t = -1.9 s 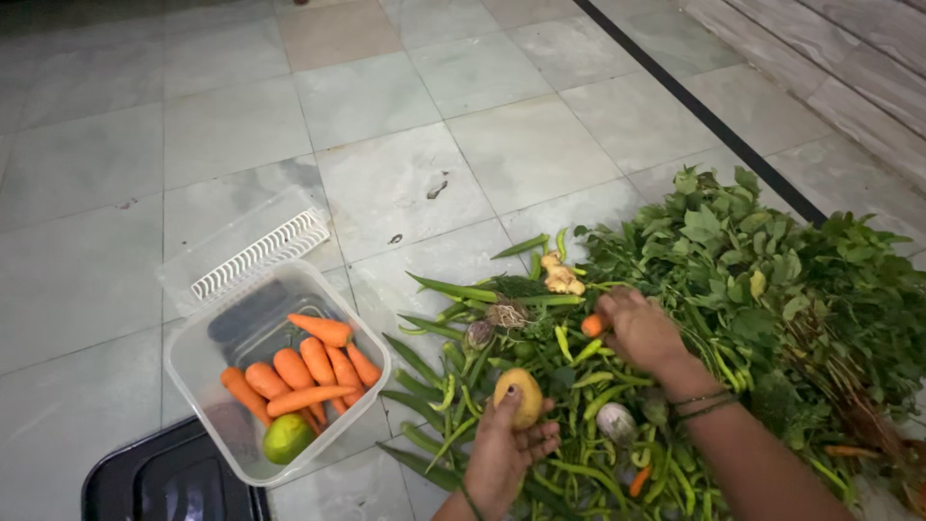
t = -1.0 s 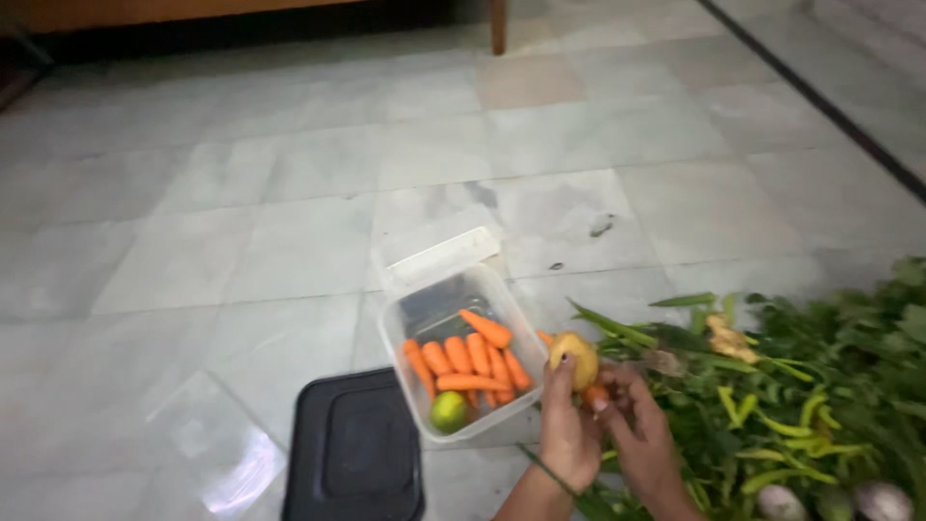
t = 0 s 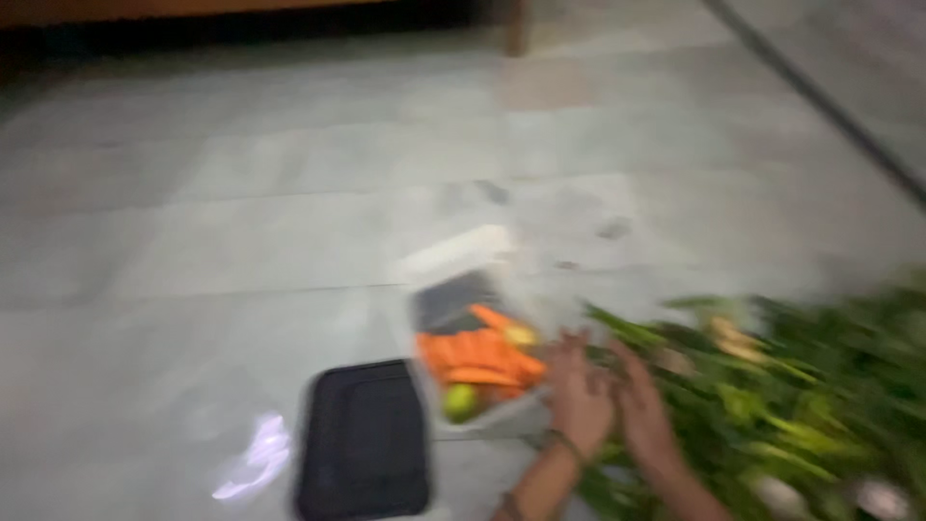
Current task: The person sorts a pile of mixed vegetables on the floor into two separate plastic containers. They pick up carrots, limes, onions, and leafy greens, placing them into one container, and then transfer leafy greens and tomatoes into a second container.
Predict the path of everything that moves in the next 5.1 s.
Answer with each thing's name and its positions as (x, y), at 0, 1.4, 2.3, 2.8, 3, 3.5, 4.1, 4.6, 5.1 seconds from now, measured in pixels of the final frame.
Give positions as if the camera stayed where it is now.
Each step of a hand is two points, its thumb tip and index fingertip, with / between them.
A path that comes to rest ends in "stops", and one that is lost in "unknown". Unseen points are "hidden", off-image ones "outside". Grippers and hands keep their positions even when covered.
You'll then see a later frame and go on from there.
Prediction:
clear plastic container: (475, 347) (475, 347) (475, 347) (475, 347) (475, 347) (475, 347) (524, 342) (674, 391) outside
small purple-white eggplant: (781, 498) hidden (890, 465) (713, 378) (664, 363) (545, 321) outside stops
small greenish eggplant: hidden hidden (830, 420) (692, 330) (647, 301) (519, 287) outside stops
small striped eggplant: hidden hidden (731, 421) (679, 336) (695, 353) (742, 401) (810, 470) stops
left hand: (600, 375)/(581, 332) (764, 501)/(773, 474) (724, 381)/(728, 373) (661, 311)/(658, 291) (615, 296)/(617, 277) (521, 307)/(486, 286) (494, 383)/(442, 349) (618, 428)/(587, 374) outside
right hand: (618, 382)/(616, 350) (903, 486)/(883, 471) (890, 414)/(887, 394) (702, 323)/(694, 314) (650, 300)/(645, 295) (587, 276)/(565, 279) (595, 364)/(601, 352) (773, 435)/(764, 419) outside

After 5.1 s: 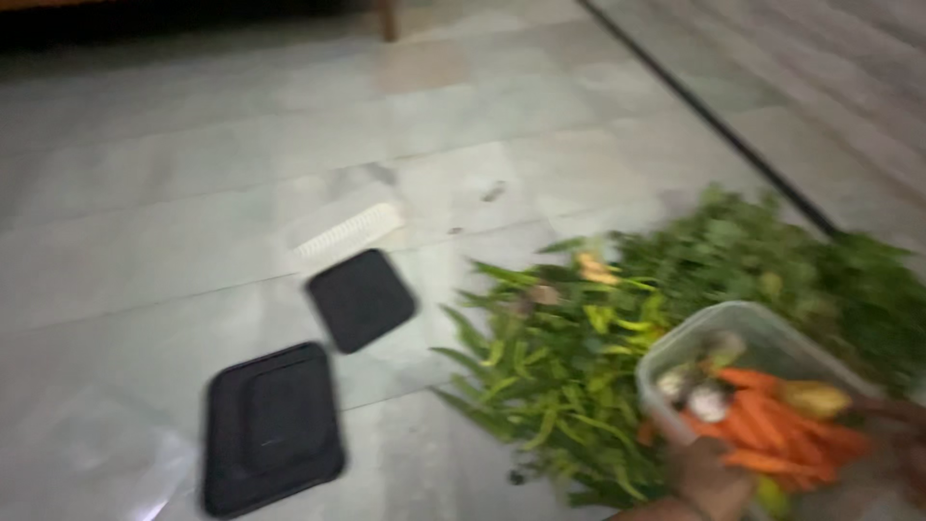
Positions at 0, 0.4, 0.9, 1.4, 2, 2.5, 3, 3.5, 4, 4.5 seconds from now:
clear plastic container: (760, 405) (799, 517) (802, 513) (680, 454) (688, 444) (687, 448) (679, 449) (637, 441) (595, 389) (626, 391)
curved striped snake gourd: hidden (693, 361) (693, 361) (708, 345) (753, 313) (629, 336) stops
left hand: (779, 489)/(763, 460) outside (737, 453)/(757, 389) (593, 391)/(606, 343) (607, 395)/(606, 343) (612, 394)/(596, 350) (626, 411)/(621, 359) (569, 428)/(561, 397) (628, 375)/(611, 333) (749, 426)/(740, 371)
right hand: (878, 448)/(866, 438) outside/(896, 503) (841, 421)/(816, 395) (717, 362)/(735, 359) (755, 330)/(764, 294) (716, 397)/(695, 363) (688, 401)/(689, 353) (731, 431)/(727, 412) (746, 402)/(776, 397) (812, 411)/(866, 416)

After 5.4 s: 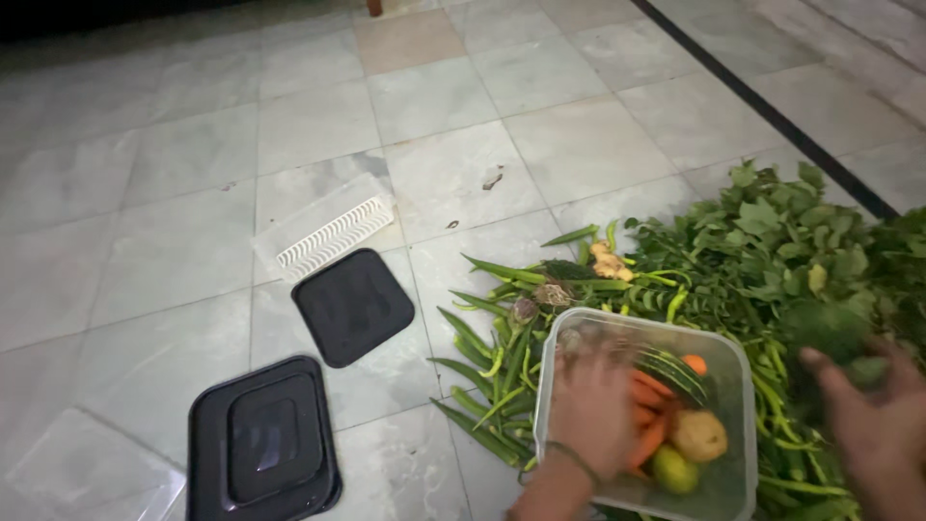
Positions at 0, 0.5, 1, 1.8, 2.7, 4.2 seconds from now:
clear plastic container: (647, 415) (647, 415) (647, 415) (647, 415) (647, 415) (800, 459)
dark green bitter gourd: (825, 330) (586, 384) (592, 395) outside stops
small light green gourd: (865, 370) (632, 378) (486, 387) (273, 401) stops
dark green bitter gourd: (567, 271) (567, 271) (567, 271) (582, 274) (674, 277) (309, 362)
left hand: (660, 420)/(627, 344) (557, 403)/(563, 351) (562, 396)/(569, 345) (576, 287)/(563, 271) (661, 308)/(643, 270) (629, 454)/(637, 409)
right hand: (806, 361)/(853, 341) (637, 400)/(636, 351) (617, 414)/(607, 387) (639, 309)/(636, 306) (699, 285)/(684, 290) outside

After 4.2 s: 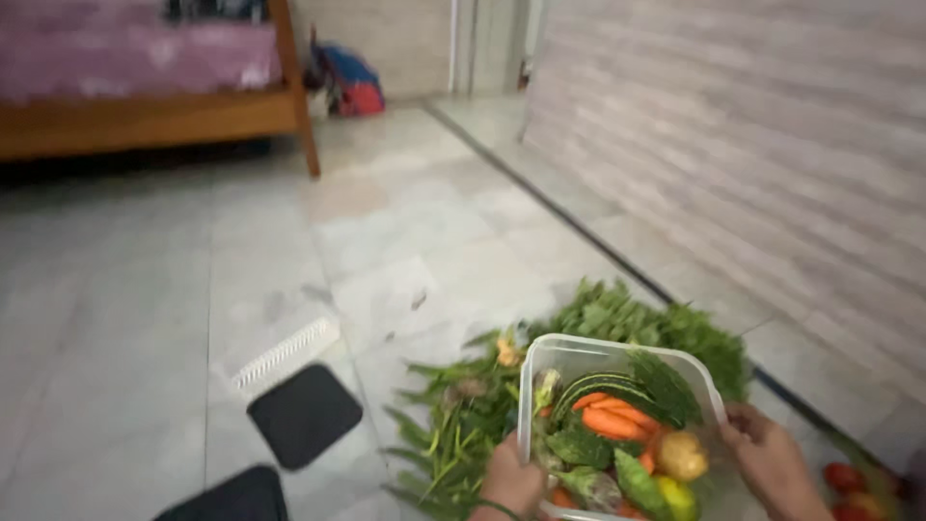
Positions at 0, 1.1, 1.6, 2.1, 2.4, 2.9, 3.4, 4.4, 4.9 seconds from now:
clear plastic container: (622, 431) (690, 390) (516, 396) (413, 406) (359, 439) (340, 437) (303, 403) stops
left hand: (538, 455)/(540, 428) (550, 494)/(481, 440) (490, 460)/(421, 473) (389, 442)/(333, 446) (371, 447)/(323, 440) (385, 456)/(347, 432) (610, 477)/(581, 403) (836, 434)/(903, 354) (730, 359)/(753, 303)
right hand: (724, 421)/(721, 419) (870, 374)/(836, 323) (615, 400)/(620, 369) (469, 407)/(474, 403) (392, 425)/(403, 409) (394, 445)/(421, 402) (653, 402)/(648, 337) outside (792, 343)/(804, 310)

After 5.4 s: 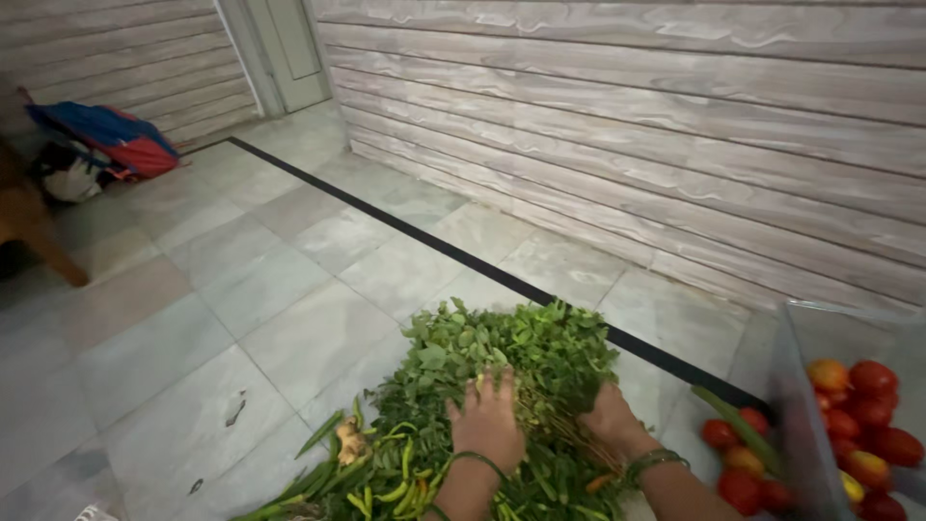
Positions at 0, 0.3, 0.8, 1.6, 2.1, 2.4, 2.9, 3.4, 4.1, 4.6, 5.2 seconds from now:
bunch of bright leafy greens: (567, 355) (563, 352) (559, 348) (512, 285) (550, 260) (753, 244) outside outside outside outside outside
left hand: (515, 431)/(504, 367) (516, 424)/(502, 366) (544, 412)/(512, 349) (507, 324)/(478, 326) (523, 312)/(507, 306) (749, 361)/(664, 292) outside outside outside outside outside/(858, 467)
right hand: (577, 417)/(599, 387) (555, 421)/(590, 391) (555, 421)/(570, 394) (540, 352)/(561, 326) (555, 323)/(563, 300) (743, 320)/(740, 284) outside outside outside outside outside

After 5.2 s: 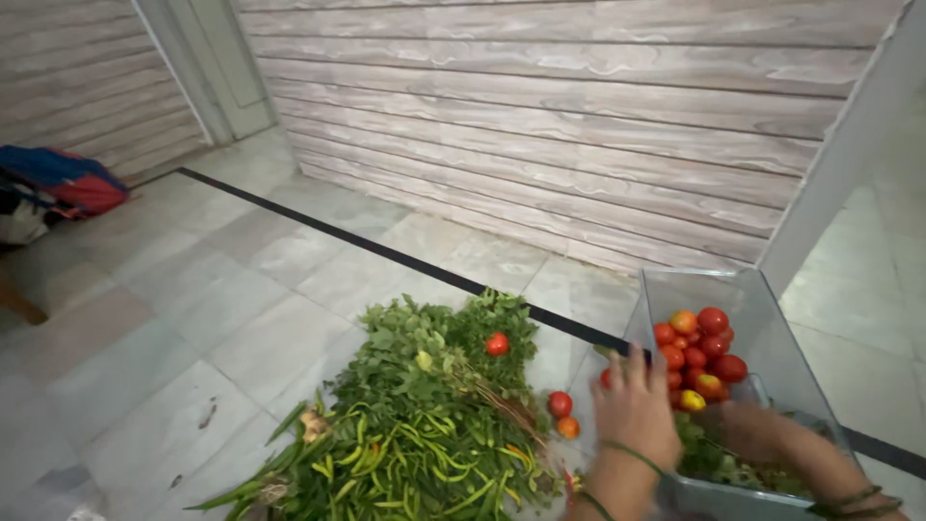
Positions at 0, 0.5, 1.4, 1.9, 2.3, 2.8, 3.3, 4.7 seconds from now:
bunch of red-stemmed leafy greens: (417, 355) (417, 355) (428, 350) (378, 309) (336, 299) (347, 312) (363, 261) (702, 324)
left hand: (666, 424)/(655, 357) (430, 356)/(425, 290) (400, 406)/(388, 357) (399, 363)/(392, 361) (369, 347)/(366, 337) (348, 351)/(352, 354) (395, 311)/(399, 306) (711, 483)/(704, 476)
right hand: (714, 437)/(694, 427) (465, 301)/(462, 274) (455, 407)/(474, 386) (423, 355)/(418, 341) (378, 321)/(380, 305) (398, 340)/(402, 309) (428, 330)/(425, 280) (720, 386)/(748, 343)

